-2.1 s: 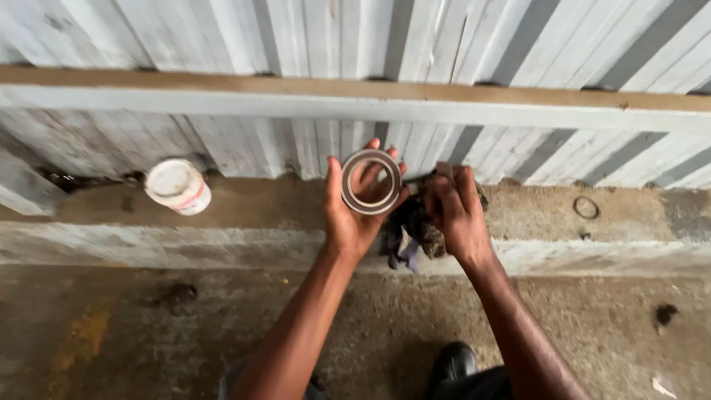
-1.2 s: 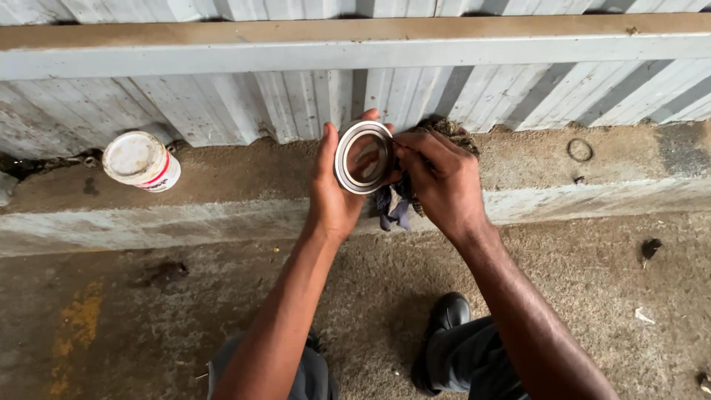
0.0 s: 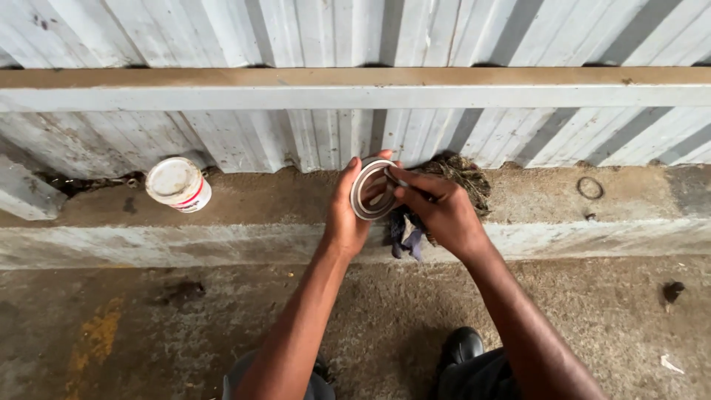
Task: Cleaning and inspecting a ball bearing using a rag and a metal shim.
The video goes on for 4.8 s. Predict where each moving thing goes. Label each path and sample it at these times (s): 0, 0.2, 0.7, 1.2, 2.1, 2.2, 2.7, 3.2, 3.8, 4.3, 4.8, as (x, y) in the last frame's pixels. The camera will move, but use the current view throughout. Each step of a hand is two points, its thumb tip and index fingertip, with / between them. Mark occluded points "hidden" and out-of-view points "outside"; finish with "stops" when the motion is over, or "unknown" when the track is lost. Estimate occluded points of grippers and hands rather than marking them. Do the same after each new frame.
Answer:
steel ball bearing: (377, 189) (380, 190) (385, 193) (384, 193) (383, 195) (383, 195) (385, 194) (381, 192) (396, 208) (384, 196) (381, 194)
flat metal shim: (392, 176) (397, 177) (398, 183) (396, 183) (396, 184) (398, 184) (400, 186) (418, 167) (453, 147) (463, 155) (472, 161)
dark bearing seal ring: hidden hidden hidden hidden hidden hidden hidden (423, 188) (464, 176) (449, 152) (430, 145)
left hand: (352, 161)/(387, 154) (358, 162)/(392, 154) (363, 167)/(393, 157) (359, 169)/(390, 159) (359, 168)/(394, 162) (359, 169)/(394, 164) (360, 168)/(394, 166) (352, 167)/(391, 162) (372, 170)/(426, 172) (357, 162)/(408, 158) (359, 169)/(396, 153)
right hand: (399, 192)/(393, 170) (410, 189)/(407, 182) (396, 196)/(405, 191) (394, 197)/(407, 187) (396, 199)/(408, 188) (396, 198)/(409, 187) (397, 198)/(413, 189) (421, 176)/(426, 171) (462, 160)/(451, 159) (445, 169)/(436, 161) (441, 169)/(445, 175)

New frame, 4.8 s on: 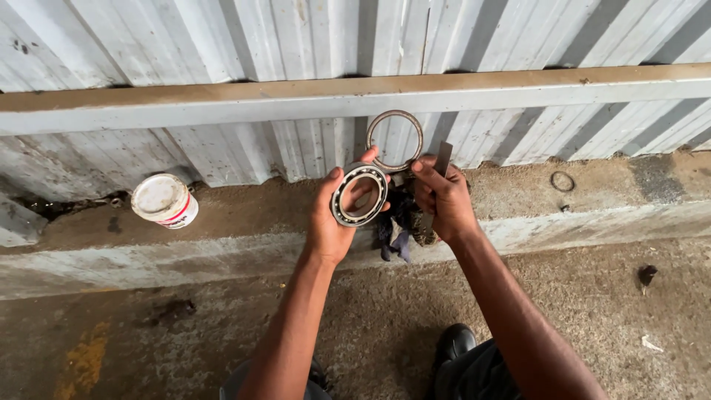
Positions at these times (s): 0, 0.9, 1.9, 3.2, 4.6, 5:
steel ball bearing: (359, 194) (347, 195) (363, 211) (341, 195) (370, 198) (378, 204)
flat metal shim: (443, 159) (415, 105) hidden (393, 180) (409, 215) (416, 207)
dark bearing seal ring: (394, 140) (371, 96) stops
left hand: (336, 171)/(371, 155) (314, 174)/(350, 158) (356, 189)/(381, 201) (309, 180)/(342, 165) (341, 187)/(365, 166) (351, 185)/(374, 177)
right hand: (415, 168)/(419, 174) (390, 109)/(389, 115) (377, 205)/(372, 204) (395, 188)/(394, 186) (406, 194)/(405, 193) (410, 190)/(410, 188)

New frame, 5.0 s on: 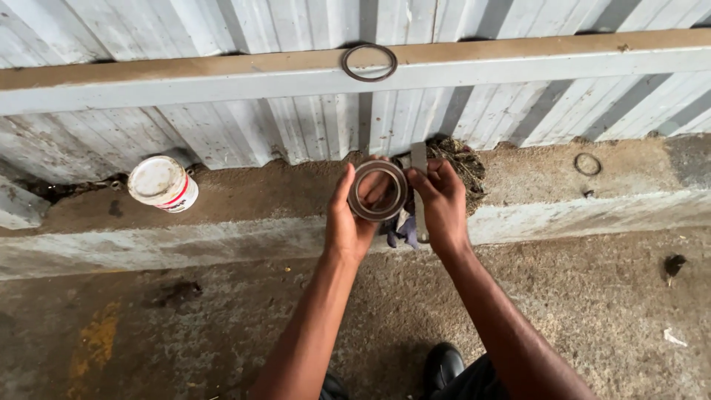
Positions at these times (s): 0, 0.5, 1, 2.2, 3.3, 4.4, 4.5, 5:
steel ball bearing: (378, 190) (371, 180) (366, 182) (358, 184) (361, 192) (371, 204) (371, 206) (376, 194)
flat metal shim: (420, 193) (411, 197) (410, 165) (403, 209) (385, 234) (403, 251) (404, 247) (393, 229)
left hand: (347, 169)/(374, 160) (334, 170)/(362, 145) (333, 166)/(363, 145) (320, 170)/(349, 150) (331, 179)/(353, 156) (365, 189)/(374, 175) (359, 185)/(373, 168) (349, 175)/(382, 166)
right hand: (414, 174)/(414, 172) (407, 179)/(405, 177) (408, 176)/(409, 171) (401, 184)/(393, 187) (374, 212)/(371, 209) (383, 211)/(379, 224) (382, 208)/(377, 221) (380, 202)/(378, 216)

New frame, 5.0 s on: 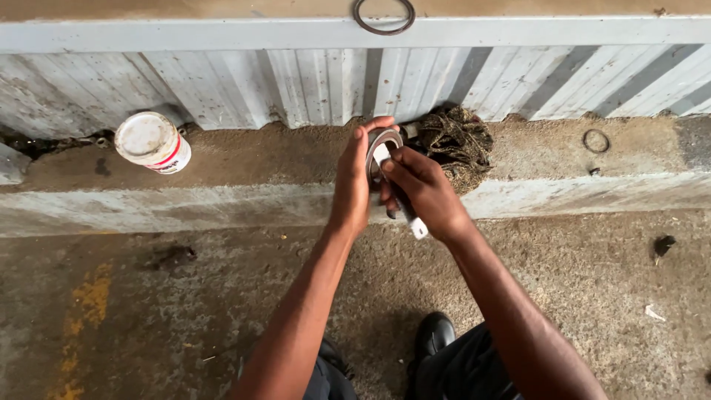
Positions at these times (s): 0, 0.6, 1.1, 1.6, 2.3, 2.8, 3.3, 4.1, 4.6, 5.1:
steel ball bearing: (383, 153) (384, 155) (386, 156) (384, 151) (389, 167) (389, 170) (345, 148) (362, 160) stops
flat metal shim: (400, 191) (398, 191) (401, 190) (404, 193) (410, 179) (417, 198) (432, 186) (486, 70) (516, 42) (417, 192)
dark bearing seal ring: hidden hidden hidden hidden hidden (408, 152) (390, 149) (462, 5) (455, 7) (455, 7)
left hand: (356, 131)/(391, 124) (353, 129)/(386, 123) (357, 126)/(389, 124) (366, 129)/(387, 123) (379, 139)/(392, 128) (384, 142)/(393, 131) (317, 123)/(342, 116) (321, 135)/(357, 123) (321, 134)/(357, 123) (313, 135)/(365, 120)
right hand: (387, 162)/(384, 178) (388, 158)/(381, 175) (393, 156)/(387, 173) (388, 157)/(386, 171) (394, 163)/(400, 172) (397, 160)/(399, 170) (416, 155)/(419, 160) (490, 16)/(482, 30) (488, 34)/(470, 50) (418, 154)/(408, 160)

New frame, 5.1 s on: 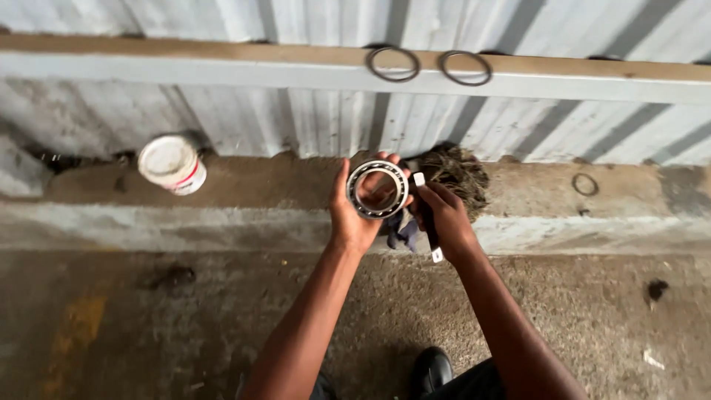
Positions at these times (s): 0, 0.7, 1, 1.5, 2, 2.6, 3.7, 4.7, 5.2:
steel ball bearing: (377, 189) (341, 190) (354, 196) (347, 201) (345, 199) (376, 215) (361, 206) (381, 218) (377, 221)
flat metal shim: (428, 217) (402, 197) (396, 213) (307, 294) stops
dark blue rag: (402, 230) (402, 230) (402, 230) (402, 230) (402, 208) (432, 208) (427, 272) (409, 252) (399, 277)
left hand: (341, 164)/(385, 155) (310, 177)/(333, 175) (322, 180)/(343, 180) (315, 187)/(337, 185) (313, 183)/(338, 181) (366, 184)/(387, 174) (351, 176)/(379, 183) (371, 192)/(385, 183) (367, 192)/(389, 185)
right hand: (425, 187)/(414, 191) (428, 189)/(429, 185) (424, 200)/(423, 192) (400, 216)/(400, 212) (423, 183)/(414, 189) (465, 157)/(458, 187) (398, 215)/(395, 216) (390, 196)/(390, 189) (392, 197)/(395, 193)

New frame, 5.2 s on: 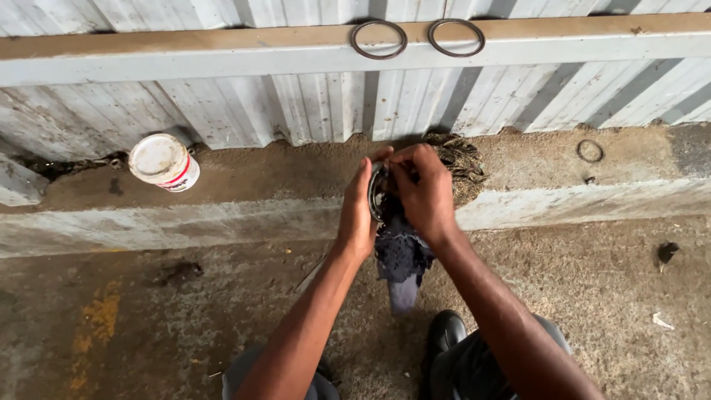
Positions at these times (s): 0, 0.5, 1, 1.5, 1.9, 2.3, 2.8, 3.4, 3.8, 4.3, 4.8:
steel ball bearing: (379, 192) (379, 175) (381, 170) (381, 168) (382, 169) (382, 169) (386, 167) (382, 165) (384, 171) (377, 167) (371, 159)
dark blue rag: (401, 250) (404, 230) (402, 215) (406, 225) (406, 212) (402, 228) (396, 220) (397, 206) (411, 212) (400, 199) (417, 191)
left hand: (364, 162)/(391, 153) (388, 191)/(391, 141) (388, 181)/(378, 137) (385, 186)/(383, 136) (386, 192)/(385, 136) (387, 188)/(382, 136) (387, 189)/(390, 137) (379, 184)/(378, 119) (390, 186)/(391, 131) (381, 181)/(382, 126) (364, 179)/(367, 113)
right hand: (393, 166)/(396, 161) (395, 158)/(397, 155) (397, 168)/(398, 165) (391, 172)/(393, 169) (397, 161)/(398, 156) (394, 159)/(394, 157) (402, 157)/(400, 155) (401, 151)/(408, 147) (401, 153)/(404, 146) (393, 154)/(392, 142) (438, 138)/(434, 123)

